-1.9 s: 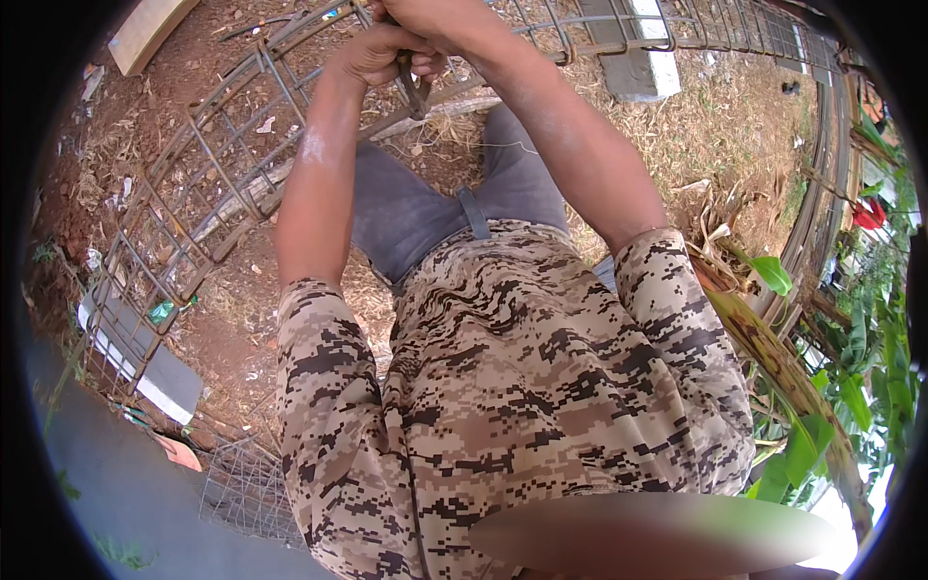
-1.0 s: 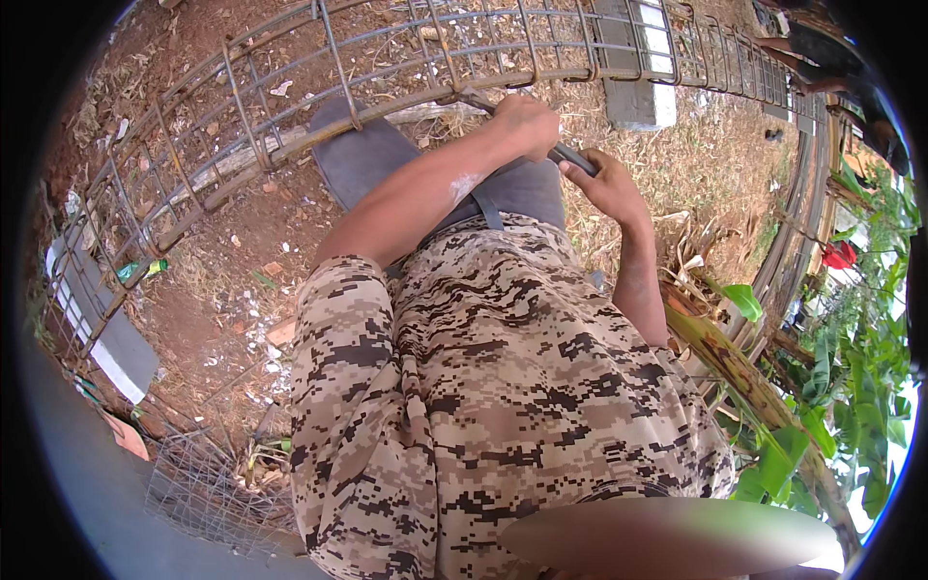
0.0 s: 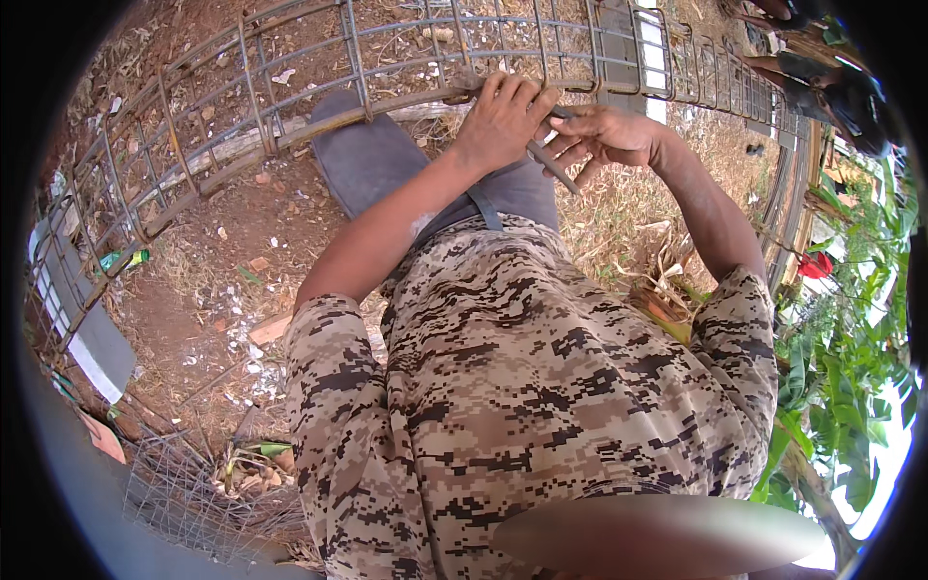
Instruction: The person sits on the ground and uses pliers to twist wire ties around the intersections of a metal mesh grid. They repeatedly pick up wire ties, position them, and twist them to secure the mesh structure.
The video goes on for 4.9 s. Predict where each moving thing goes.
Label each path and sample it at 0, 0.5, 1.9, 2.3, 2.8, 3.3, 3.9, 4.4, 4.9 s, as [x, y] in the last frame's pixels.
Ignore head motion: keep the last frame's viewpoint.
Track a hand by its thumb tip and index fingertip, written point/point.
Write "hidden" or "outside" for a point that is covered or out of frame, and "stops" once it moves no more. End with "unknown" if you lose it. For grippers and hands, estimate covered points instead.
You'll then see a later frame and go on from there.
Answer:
metal pliers: [525, 133] [546, 147] [517, 159] [503, 147] [505, 148] [511, 147] [507, 183] [563, 273] hidden
bent piece of thin wire: hidden hidden hidden hidden hidden hidden [514, 157] [480, 159] [485, 163]
left hand: [545, 131]/[557, 92] [561, 154]/[582, 109] [510, 172]/[527, 151] [501, 173]/[502, 167] [512, 173]/[528, 157] [510, 170]/[513, 164] [501, 228]/[508, 203] [416, 163]/[410, 147] [452, 137]/[438, 131]
right hand: [554, 123]/[542, 145] [580, 133]/[566, 161] [535, 169]/[522, 186] [511, 192]/[524, 176] [509, 207]/[514, 207] [522, 192]/[540, 174] [515, 228]/[514, 248] [548, 290]/[544, 293] [511, 317]/[510, 320]

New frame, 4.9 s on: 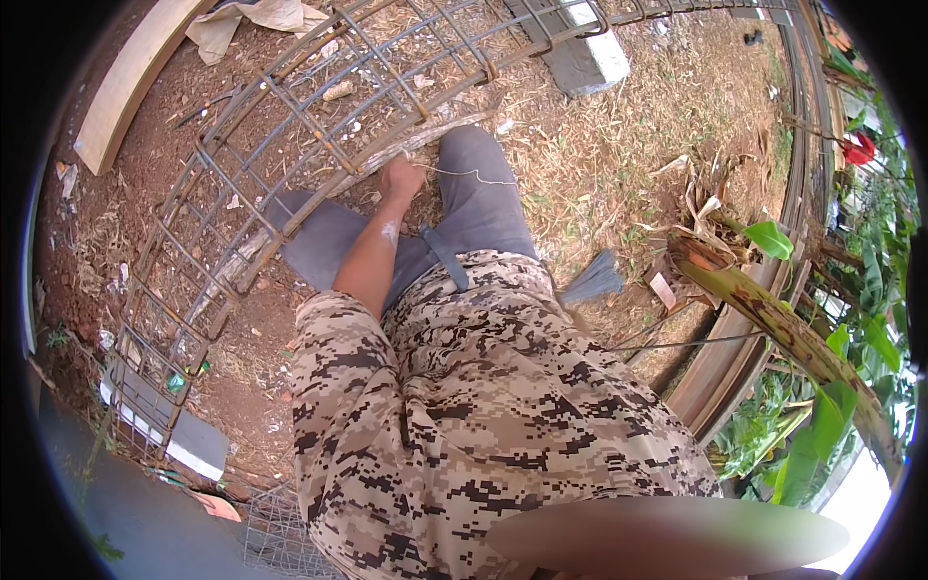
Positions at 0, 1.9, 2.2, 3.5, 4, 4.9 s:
bundle of grey tie wires: hidden outside [301, 13] [241, 24] [241, 24] [291, 8]
left hand: [424, 162]/[411, 160] outside [353, 8]/outside [280, 35]/[267, 17] [287, 34]/[273, 17] [310, 27]/[304, 2]
right hand: [554, 304]/[556, 306] [415, 56]/[445, 40] [408, 52]/[445, 39] outside outside outside

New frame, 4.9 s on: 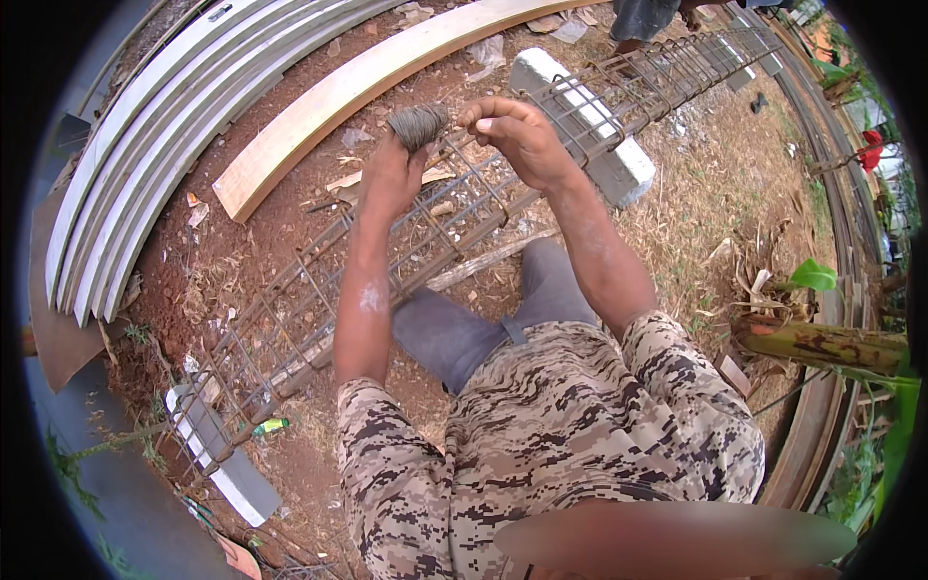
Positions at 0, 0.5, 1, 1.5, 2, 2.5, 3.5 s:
bundle of grey tie wires: [412, 132] [365, 109] [335, 107] [380, 131] stops
single strand of tie wire: hidden [626, 43] [769, 135] [514, 155] [489, 161] [444, 153] [461, 282]
left hand: [425, 146]/[419, 129] [382, 116]/[372, 112] [390, 91]/[376, 88] [486, 158]/[511, 159] [477, 137]/[496, 146] [450, 164]/[466, 168] [442, 237]/[455, 236]
right hand: [479, 115]/[464, 115] [683, 30]/[640, 11] [807, 159]/[793, 136] [565, 135]/[546, 139] [510, 179]/[498, 180] [490, 204]/[472, 193] [472, 338]/[470, 293]

